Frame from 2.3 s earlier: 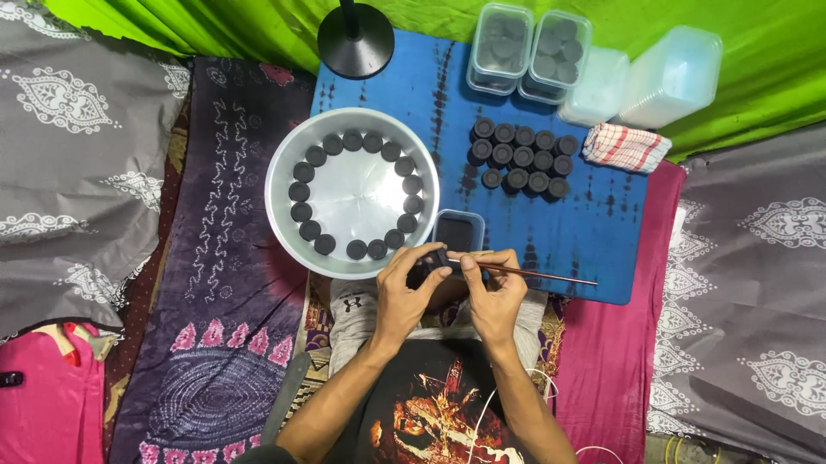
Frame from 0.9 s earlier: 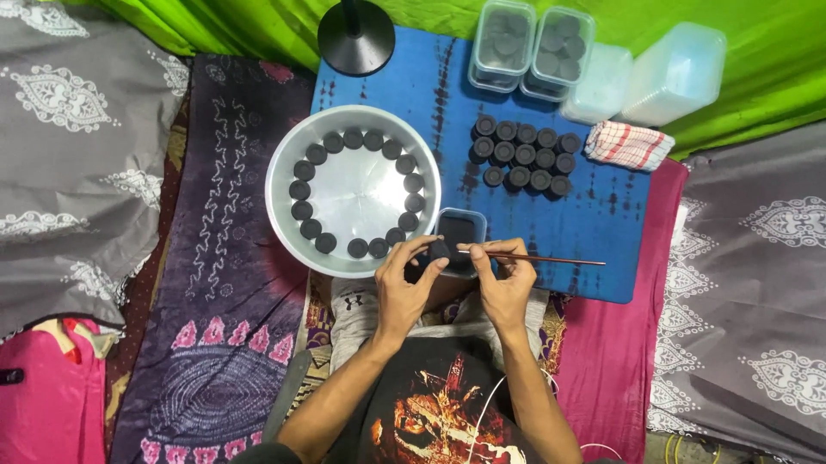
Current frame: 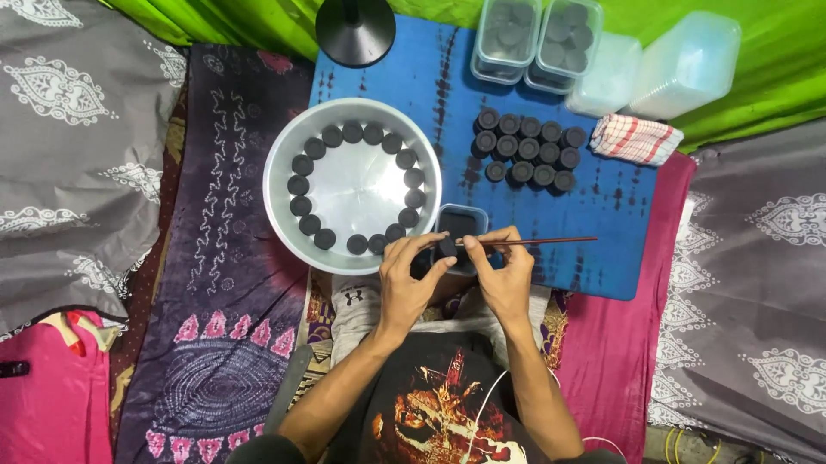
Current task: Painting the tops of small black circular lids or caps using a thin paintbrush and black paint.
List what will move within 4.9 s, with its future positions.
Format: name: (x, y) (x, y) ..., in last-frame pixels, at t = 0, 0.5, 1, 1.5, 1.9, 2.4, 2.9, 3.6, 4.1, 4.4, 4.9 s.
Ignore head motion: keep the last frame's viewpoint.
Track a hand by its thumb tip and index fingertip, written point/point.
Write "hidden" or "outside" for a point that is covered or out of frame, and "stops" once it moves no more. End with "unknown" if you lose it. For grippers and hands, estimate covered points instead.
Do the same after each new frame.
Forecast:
thin red-brown paintbrush: (525, 241) (529, 242) (533, 244) (530, 243) (528, 244) (528, 247) (521, 267) (517, 242) (516, 242) (511, 242) (508, 253)
right hand: (465, 239)/(479, 243) (468, 238)/(478, 241) (475, 245)/(485, 247) (474, 243)/(484, 246) (476, 242)/(484, 245) (473, 242)/(483, 246) (459, 258)/(476, 257) (542, 206)/(520, 204) (536, 226)/(511, 223) (551, 224)/(506, 238) (488, 246)/(505, 250)

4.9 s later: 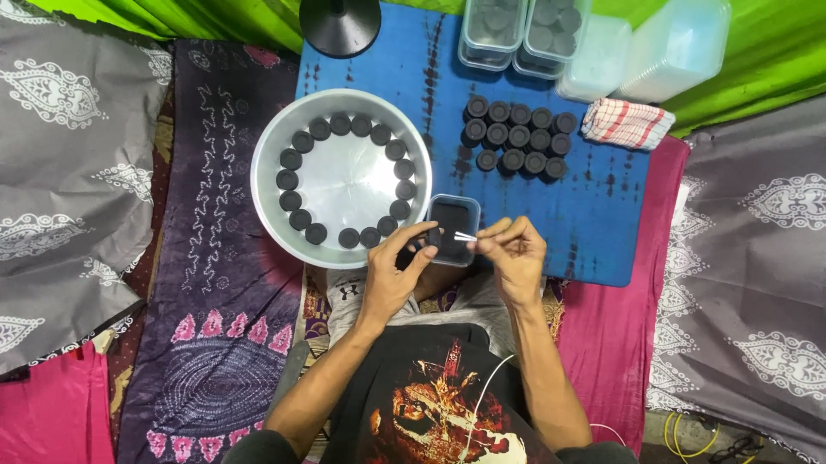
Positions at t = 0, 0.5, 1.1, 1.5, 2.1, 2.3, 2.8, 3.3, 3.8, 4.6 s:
thin red-brown paintbrush: (503, 245) (514, 262) (519, 261) (517, 260) (519, 252) (519, 252) (516, 253) (516, 251) (514, 251) (532, 227)
small black round cap: (434, 237) (438, 243) (442, 252) (439, 253) (442, 253) (443, 251) (442, 251) (439, 251) (438, 252) (445, 243)
left hand: (437, 247)/(436, 223) (444, 252)/(447, 231) (448, 264)/(449, 239) (445, 263)/(449, 244) (446, 264)/(450, 243) (447, 262)/(451, 242) (447, 261)/(451, 241) (445, 260)/(450, 238) (442, 264)/(448, 239) (444, 257)/(442, 231)
right hand: (483, 238)/(500, 241) (472, 256)/(494, 255) (477, 255)/(499, 254) (477, 253)/(500, 253) (476, 249)/(500, 248) (477, 247)/(500, 247) (476, 246)/(500, 247) (474, 246)/(498, 246) (473, 245)/(497, 247) (481, 235)/(485, 226)

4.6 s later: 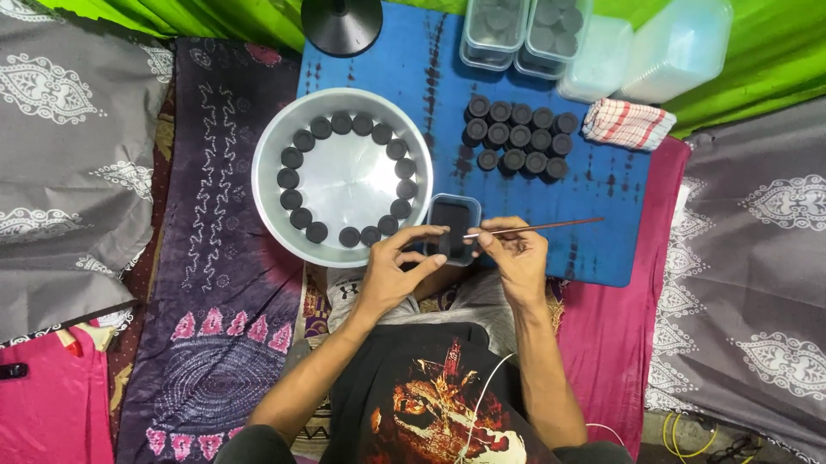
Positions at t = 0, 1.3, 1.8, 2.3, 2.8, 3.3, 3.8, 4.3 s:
thin red-brown paintbrush: (532, 228) (525, 222) (520, 222) (522, 226) (520, 224) (521, 225) (515, 226) (524, 230)
right hand: (481, 235)/(485, 227) (467, 228)/(475, 227) (467, 226)/(471, 227) (460, 225)/(468, 226) stops

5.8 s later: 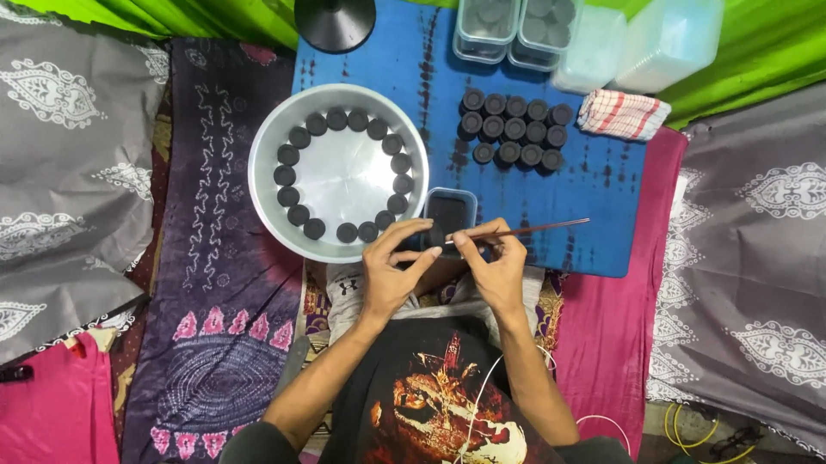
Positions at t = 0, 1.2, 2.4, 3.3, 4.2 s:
right hand: (451, 235)/(462, 237) (460, 235)/(471, 238) (457, 231)/(467, 232) (458, 226)/(470, 230) (467, 222)/(474, 226)

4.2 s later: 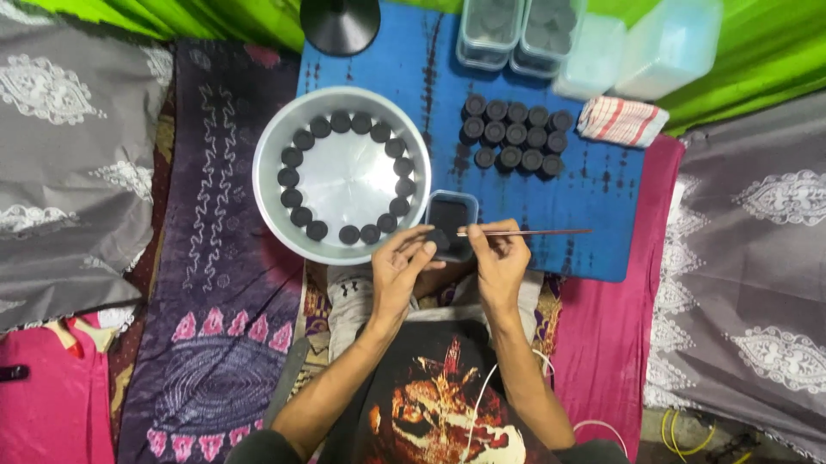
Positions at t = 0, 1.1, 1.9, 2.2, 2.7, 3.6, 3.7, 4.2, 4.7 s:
left hand: (432, 244)/(430, 226) (438, 246)/(432, 224) (447, 249)/(437, 229) stops
right hand: (471, 228)/(477, 231) (466, 227)/(478, 229) (472, 235)/(483, 241) (463, 233)/(475, 237) (452, 236)/(464, 238) (451, 239)/(461, 242) (452, 239)/(461, 242) (455, 235)/(463, 236) (454, 233)/(464, 234)

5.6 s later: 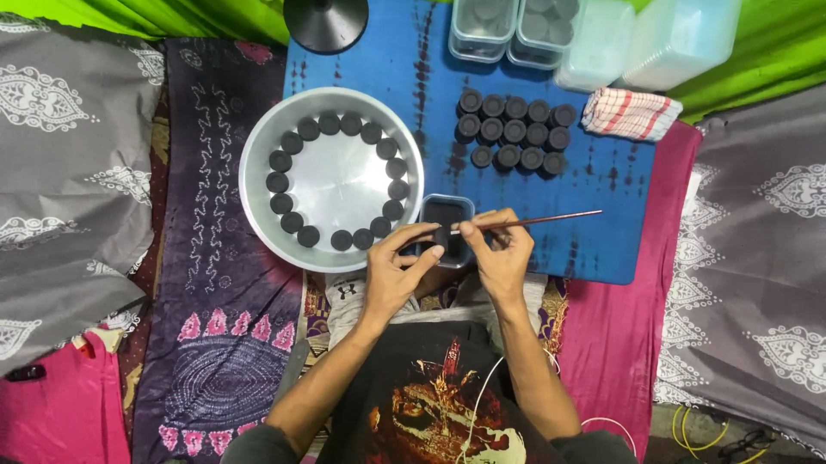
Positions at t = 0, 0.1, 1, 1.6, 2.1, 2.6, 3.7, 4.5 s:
thin red-brown paintbrush: (525, 222) (525, 219) (521, 236) (526, 236) (529, 236) (527, 241) (529, 232) (526, 228)

